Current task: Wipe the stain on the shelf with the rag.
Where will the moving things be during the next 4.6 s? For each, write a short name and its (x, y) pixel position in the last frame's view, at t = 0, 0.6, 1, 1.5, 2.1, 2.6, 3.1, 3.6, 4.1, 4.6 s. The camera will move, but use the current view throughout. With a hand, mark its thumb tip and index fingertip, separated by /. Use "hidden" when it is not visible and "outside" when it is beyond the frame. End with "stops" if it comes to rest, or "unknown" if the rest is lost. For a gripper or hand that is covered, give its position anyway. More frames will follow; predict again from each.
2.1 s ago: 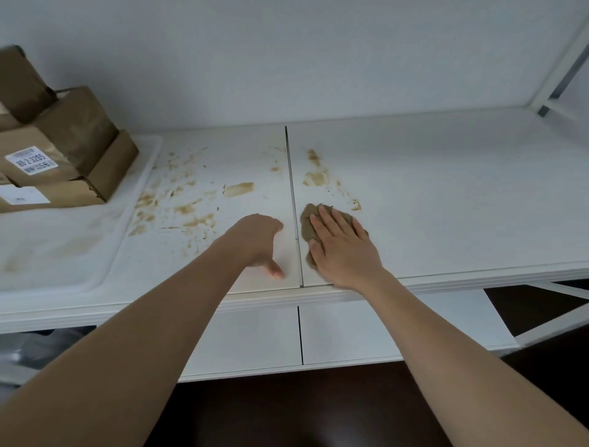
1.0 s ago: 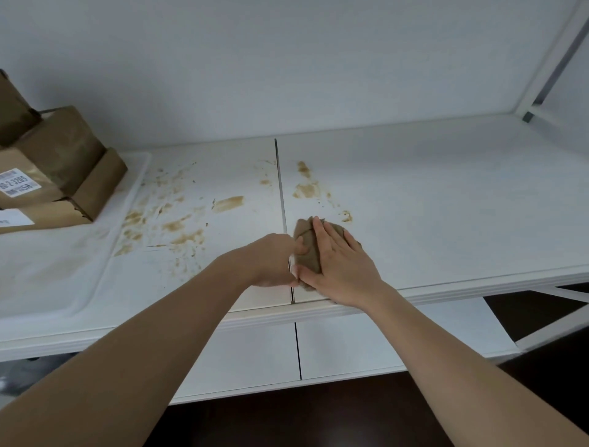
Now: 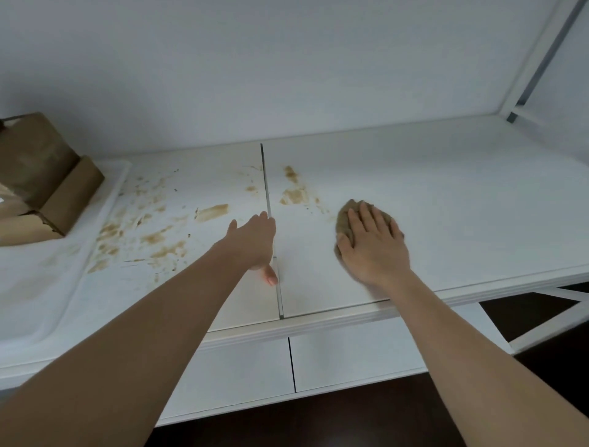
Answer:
brown rag: (362, 230) (338, 232) (362, 227) (353, 232) (367, 232) (356, 259) (357, 226) (357, 196) (349, 192) (332, 189)
left hand: (276, 287)/(270, 231) (275, 283)/(263, 225) (276, 283)/(263, 226) (275, 282)/(266, 222) (276, 283)/(268, 228) (276, 283)/(265, 230) (274, 284)/(268, 211) (267, 253)/(264, 195) (262, 221)/(247, 174) (212, 196)/(218, 180)
right hand: (342, 230)/(352, 205) (318, 234)/(330, 207) (342, 227)/(356, 203) (333, 234)/(345, 208) (347, 232)/(357, 208) (337, 267)/(344, 232) (335, 229)/(346, 203) (338, 197)/(347, 177) (332, 193)/(338, 173) (316, 188)/(320, 171)

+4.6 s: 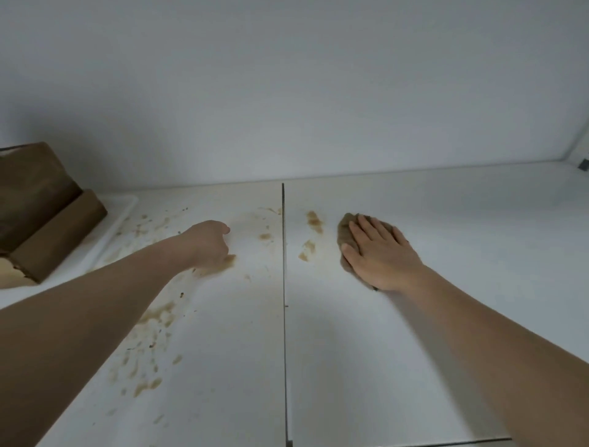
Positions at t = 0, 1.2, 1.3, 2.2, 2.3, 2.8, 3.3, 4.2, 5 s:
brown rag: (364, 243) (326, 216) (310, 224) (317, 194) (300, 200) (348, 184) (305, 204) (301, 250) (337, 274)
left hand: (217, 244)/(228, 224) (233, 224)/(245, 211) (233, 245)/(245, 205) (233, 252)/(256, 193) (234, 252)/(254, 193) (235, 255)/(251, 194) (233, 259)/(246, 198) (251, 282)/(246, 221) (257, 387)/(265, 298)
right hand: (345, 242)/(350, 219) (307, 220)/(312, 199) (294, 230)/(293, 207) (301, 195)/(306, 179) (287, 202)/(287, 185) (330, 184)/(348, 168) (294, 205)/(289, 190) (287, 256)/(281, 230) (318, 278)/(318, 249)

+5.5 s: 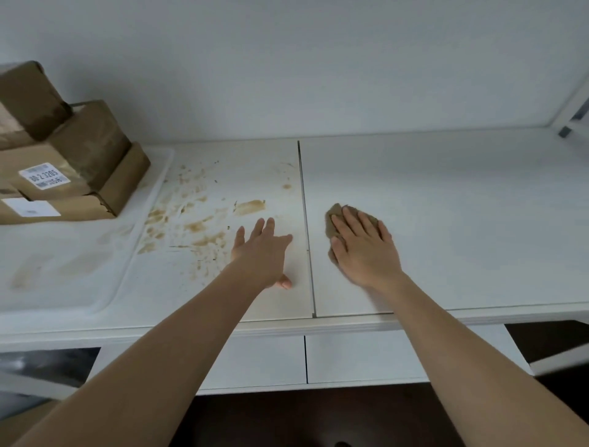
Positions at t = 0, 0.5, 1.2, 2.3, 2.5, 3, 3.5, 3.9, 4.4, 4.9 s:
brown rag: (351, 231) (364, 248) (338, 261) (316, 248) (270, 277) (274, 242) (299, 206) (331, 199) (315, 196) (305, 188)
left hand: (289, 281)/(290, 228) (278, 297)/(282, 243) (267, 288)/(263, 240) (191, 295)/(180, 234) (192, 296)/(181, 235) (202, 236)/(189, 214) (190, 211)/(196, 191) (210, 201)/(219, 181) (222, 195)/(232, 175) (239, 177)/(243, 178)
right hand: (336, 235)/(336, 212) (349, 253)/(346, 227) (316, 272)/(318, 240) (292, 255)/(295, 226) (257, 299)/(247, 263) (259, 252)/(254, 224) (282, 207)/(285, 186) (319, 197)/(323, 177) (303, 194)/(303, 177) (297, 187)/(291, 170)

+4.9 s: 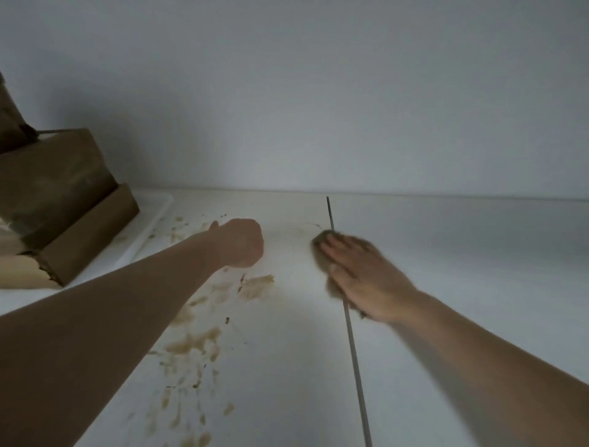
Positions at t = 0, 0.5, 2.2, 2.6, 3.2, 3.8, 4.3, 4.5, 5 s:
brown rag: (341, 262) (306, 245) hidden (281, 204) (281, 258) (274, 332) (251, 405) (304, 437) outside
left hand: (251, 240)/(255, 238) (241, 240)/(261, 235) (177, 224)/(172, 220) (165, 229)/(162, 227) (168, 223)/(168, 218) (188, 245)/(215, 238) (113, 308)/(130, 347) (113, 340)/(128, 387) (117, 394)/(171, 431)
right hand: (331, 260)/(322, 235) (294, 249)/(288, 225) unknown

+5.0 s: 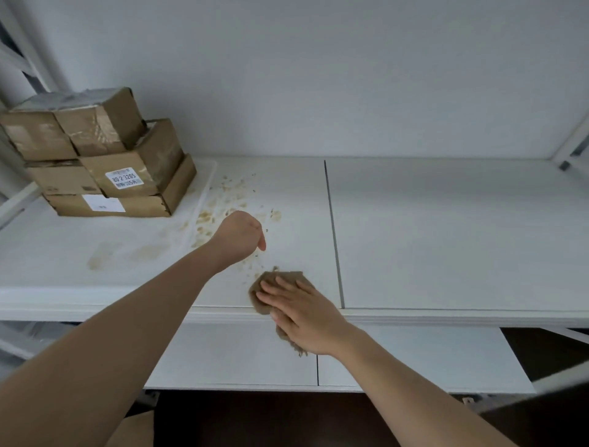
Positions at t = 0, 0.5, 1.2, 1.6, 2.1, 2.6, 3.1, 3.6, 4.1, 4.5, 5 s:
brown rag: (281, 300) (344, 276) (361, 245) (415, 239) (451, 216) (426, 257) (427, 254) (417, 242) (394, 206) (385, 174) (444, 168)
left hand: (241, 237)/(262, 249) (315, 225)/(319, 254) (368, 193)/(369, 209) (426, 184)/(421, 201) (423, 202)/(416, 207) (397, 232)/(397, 239) (417, 248)/(402, 225) (402, 237)/(393, 216) (391, 203)/(374, 187) (384, 173)/(369, 161) (450, 170)/(433, 157)
right hand: (271, 305)/(257, 288) (356, 246)/(330, 250) (363, 231)/(361, 226) (440, 212)/(436, 218) (503, 178)/(496, 186) (471, 254)/(465, 259) (429, 247)/(416, 231) (422, 239)/(403, 221) (398, 204)/(385, 191) (391, 174)/(379, 165) (453, 168)/(441, 160)

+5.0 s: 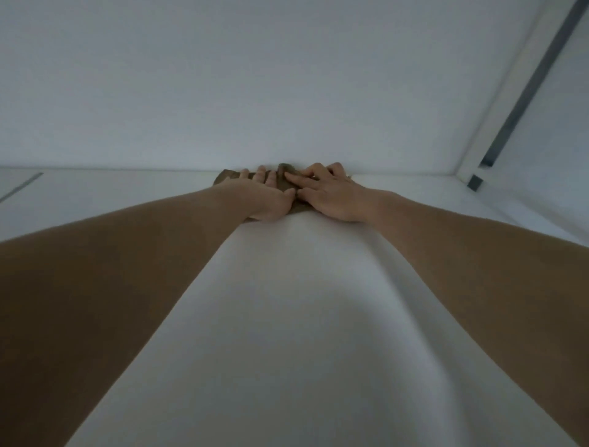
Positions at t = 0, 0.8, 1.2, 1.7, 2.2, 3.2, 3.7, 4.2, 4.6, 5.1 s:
brown rag: (288, 187) (432, 200) (467, 238) (563, 359) outside (290, 232) (227, 191) (129, 226) (33, 306) outside
left hand: (293, 189)/(274, 168) (446, 206)/(417, 181) (488, 249)/(447, 212) outside/(525, 304) outside (285, 236)/(270, 201) (220, 194)/(211, 170) (108, 231)/(110, 195) outside/(18, 255) outside
right hand: (297, 187)/(284, 173) (448, 198)/(431, 184) (487, 239)/(464, 216) outside/(555, 308) outside (296, 226)/(287, 203) (231, 188)/(231, 171) (128, 221)/(137, 198) (28, 305)/(49, 256) outside

